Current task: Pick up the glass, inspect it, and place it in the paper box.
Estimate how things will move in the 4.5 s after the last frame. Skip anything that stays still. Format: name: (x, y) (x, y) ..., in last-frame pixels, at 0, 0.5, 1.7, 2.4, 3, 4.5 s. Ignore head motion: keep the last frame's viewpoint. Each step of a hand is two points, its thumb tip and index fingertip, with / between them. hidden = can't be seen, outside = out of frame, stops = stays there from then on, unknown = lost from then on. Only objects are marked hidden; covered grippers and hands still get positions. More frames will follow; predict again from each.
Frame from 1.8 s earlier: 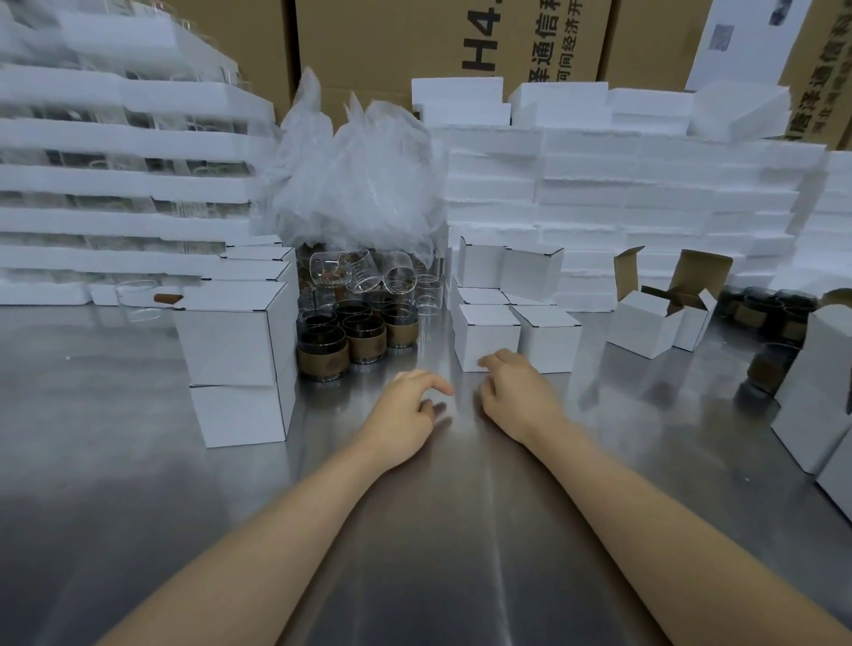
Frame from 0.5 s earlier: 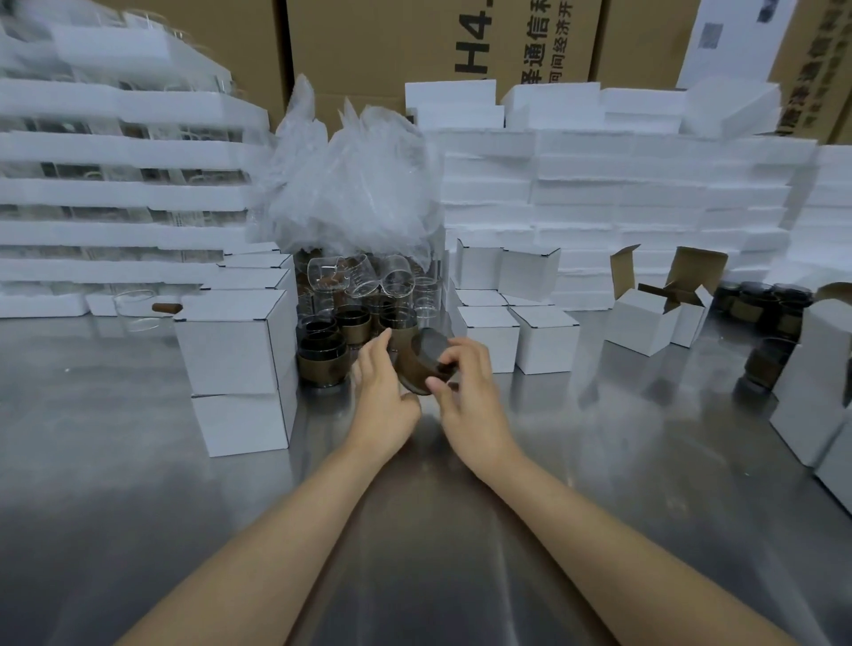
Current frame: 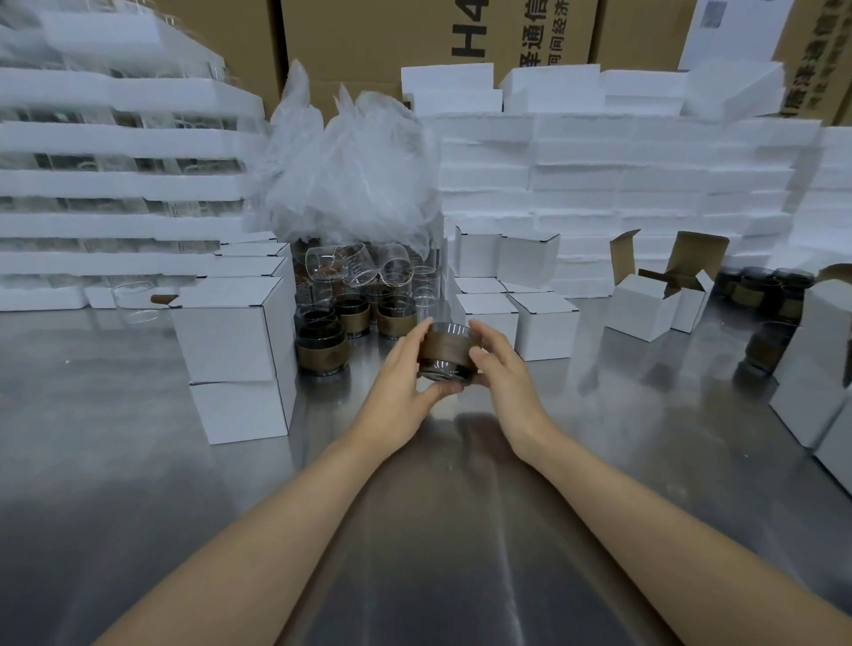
left hand: (461, 384)/(429, 317) (457, 381)/(429, 319) (433, 376)/(437, 346) (457, 372)/(422, 327) (452, 370)/(432, 318) (479, 378)/(442, 306)
right hand: (468, 352)/(464, 323) (459, 390)/(461, 323) (436, 380)/(452, 317) (458, 372)/(458, 316) (448, 349)/(441, 335) (483, 328)/(437, 351)

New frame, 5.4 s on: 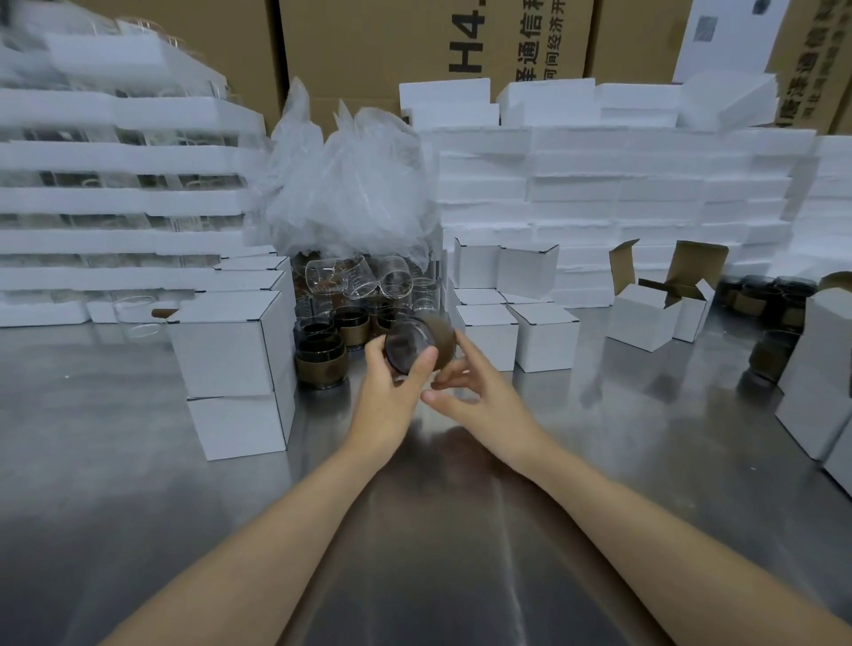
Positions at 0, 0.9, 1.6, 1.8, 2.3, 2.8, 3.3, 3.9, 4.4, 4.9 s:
smoky glass with brown sleeve: (418, 344) (443, 366) (442, 372) (440, 370) (438, 371) (395, 342) (438, 358) (454, 331) (452, 343) hidden
small white paper box: (643, 317) (643, 317) (643, 317) (643, 317) (664, 340) (443, 386) (438, 402) (444, 400) stops
left hand: (438, 350)/(409, 336) (449, 376)/(435, 344) (440, 381)/(438, 352) (439, 380)/(438, 352) (439, 380)/(434, 352) (406, 352)/(369, 315) (442, 373)/(409, 302) (434, 354)/(417, 325) (417, 356)/(426, 333) (431, 354)/(428, 330)
right hand: (423, 390)/(448, 324) (479, 400)/(458, 329) (635, 314)/(674, 296) (625, 321)/(650, 306) (663, 333)/(677, 316) (415, 388)/(430, 333) (423, 383)/(440, 315) (424, 361)/(466, 303) (435, 369)/(456, 334) (472, 347)/(459, 321)

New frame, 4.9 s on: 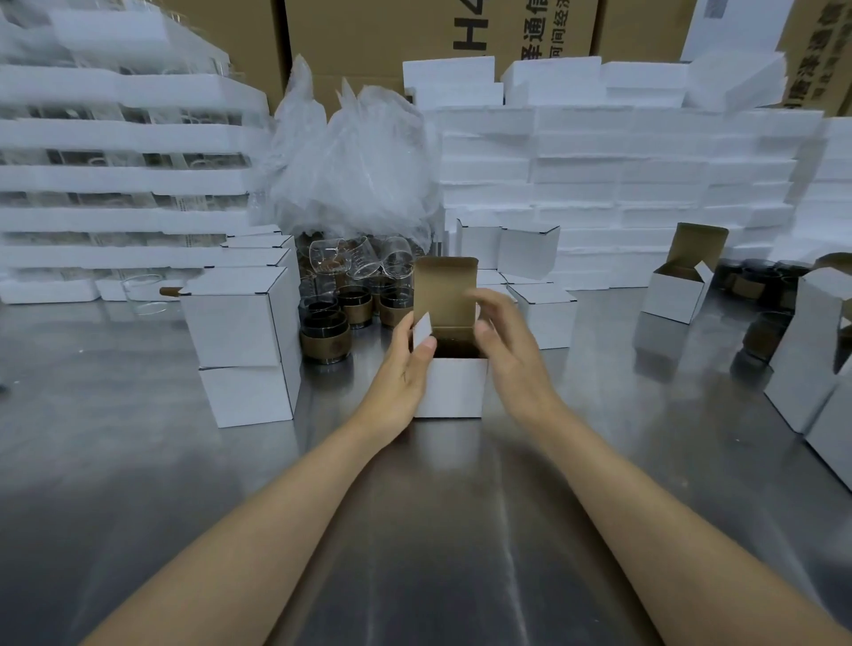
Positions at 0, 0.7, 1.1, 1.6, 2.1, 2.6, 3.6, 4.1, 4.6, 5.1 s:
small white paper box: (449, 376) (445, 374) (443, 376) (443, 370) (505, 341) stops
small white paper box: (678, 290) (678, 290) (678, 290) (678, 290) (678, 290) (678, 290) (668, 285) (675, 280) (451, 280) (437, 373)
left hand: (431, 328)/(428, 307) (419, 325)/(440, 332) (428, 325)/(442, 331) (417, 339)/(418, 310) (398, 335)/(412, 324) (376, 351)/(369, 331) (401, 354)/(417, 343) (405, 355)/(424, 348) (386, 338)/(406, 330) (422, 328)/(415, 324)
right hand: (471, 322)/(458, 297) (466, 321)/(451, 326) (454, 334)/(450, 335) (439, 373)/(445, 342) (523, 343)/(519, 316) (423, 386)/(410, 390) (666, 306)/(674, 274) (665, 296)/(689, 280) (470, 313)/(487, 314) (441, 371)/(445, 328)

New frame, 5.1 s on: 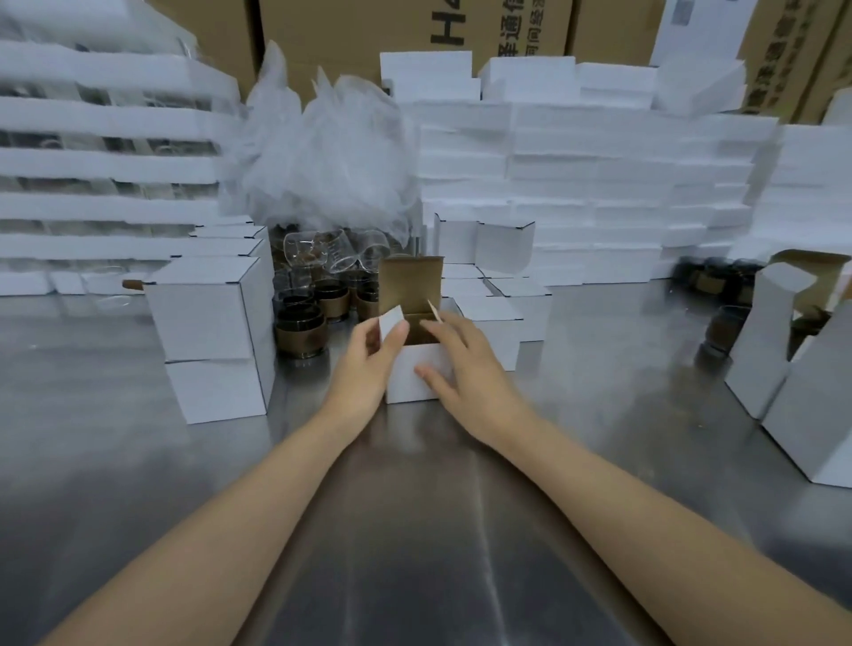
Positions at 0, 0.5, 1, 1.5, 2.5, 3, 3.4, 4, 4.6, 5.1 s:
smoky glass with brown sleeve: (301, 333) (301, 333) (301, 333) (301, 333) (301, 333) (301, 333) (299, 331) (415, 358) (445, 343) (439, 328)
small white paper box: (493, 329) (493, 329) (493, 329) (510, 334) (542, 332) stops
small white paper box: (415, 362) (418, 354) (408, 361) (399, 354) (417, 357) (435, 355) (447, 343) (467, 313) stops
left hand: (399, 320)/(392, 316) (365, 336)/(375, 317) (349, 333)/(360, 329) (344, 332)/(350, 321) (380, 325)/(385, 318) (389, 358)/(404, 320) (342, 355)/(334, 322) (414, 348)/(410, 334) (454, 383)/(434, 311) (451, 363)/(429, 309)
right hand: (419, 362)/(423, 320) (426, 368)/(464, 299) (415, 373)/(447, 301) (455, 365)/(468, 321) (438, 341)/(438, 299) (437, 362)/(459, 310) (466, 352)/(478, 309) (419, 389)/(426, 348) (433, 382)/(447, 314) (427, 364)/(442, 311)

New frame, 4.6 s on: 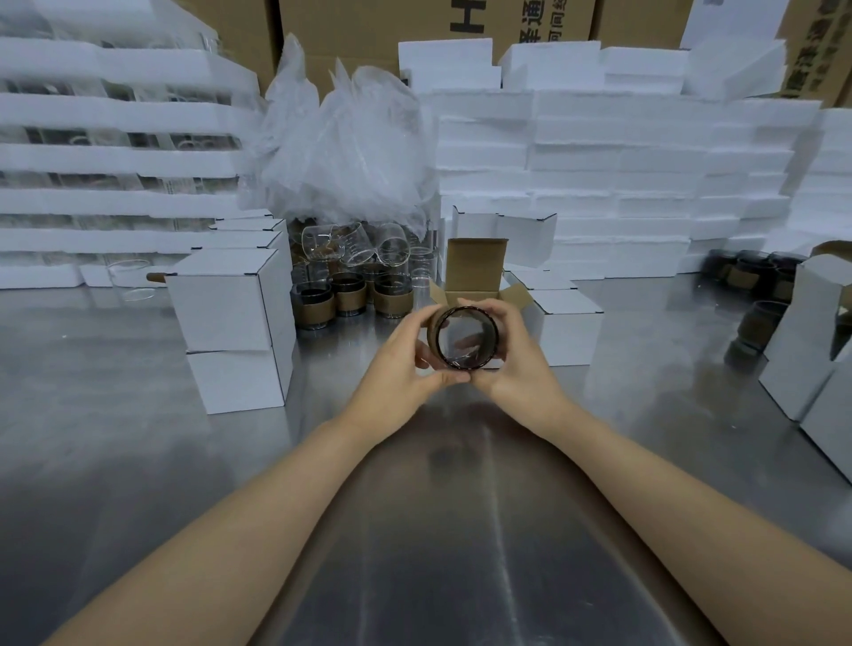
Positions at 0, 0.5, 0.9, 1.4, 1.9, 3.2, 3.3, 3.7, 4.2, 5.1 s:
smoky glass with brown sleeve: (463, 337) (458, 321) (458, 320) (459, 323) (451, 327) (461, 323) (460, 324) (446, 315) (458, 326) (455, 328)
left hand: (472, 378)/(453, 304) (470, 357)/(447, 302) (457, 350)/(445, 305) (465, 357)/(443, 293) (447, 332)/(431, 315) (459, 355)/(439, 281) (455, 354)/(439, 283) (449, 348)/(427, 275) (464, 358)/(438, 281) (455, 359)/(432, 282)
right hand: (451, 376)/(466, 308) (445, 358)/(461, 304) (471, 335)/(466, 307) (476, 316)/(467, 317) (484, 311)/(449, 351) (481, 336)/(447, 365) (477, 337)/(447, 365) (480, 320)/(463, 327) (484, 328)/(451, 350) (475, 328)/(450, 330)

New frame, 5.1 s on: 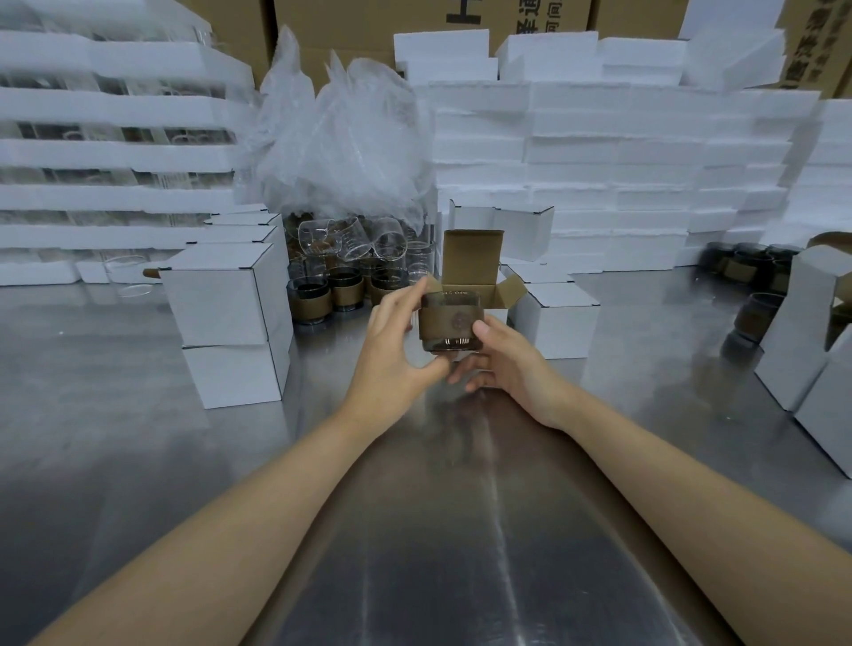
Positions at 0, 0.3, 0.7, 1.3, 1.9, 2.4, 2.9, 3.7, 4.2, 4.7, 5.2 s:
smoky glass with brown sleeve: (450, 321) (444, 320) (455, 325) (499, 276) (474, 291) (450, 315) hidden hidden hidden hidden hidden
small white paper box: (489, 305) (489, 305) (489, 305) (489, 305) (489, 305) (457, 347) (460, 344) (457, 349) (450, 352) (445, 352) (475, 325)
left hand: (451, 353)/(428, 275) (441, 351)/(426, 276) (449, 352)/(434, 278) (438, 347)/(418, 294) (438, 342)/(424, 298) (451, 339)/(419, 305) (446, 339)/(442, 316) (445, 340)/(434, 294) (434, 319)/(437, 309) (418, 323)/(432, 311) (431, 326)/(439, 315)
right hand: (470, 321)/(447, 323) (463, 321)/(463, 299) (450, 339)/(470, 296) (488, 307)/(501, 300) (472, 309)/(492, 301) (467, 318)/(466, 327) (482, 316)/(464, 303) (491, 311)/(462, 298) (464, 319)/(451, 311) (441, 353)/(448, 326) (505, 327)/(490, 299)

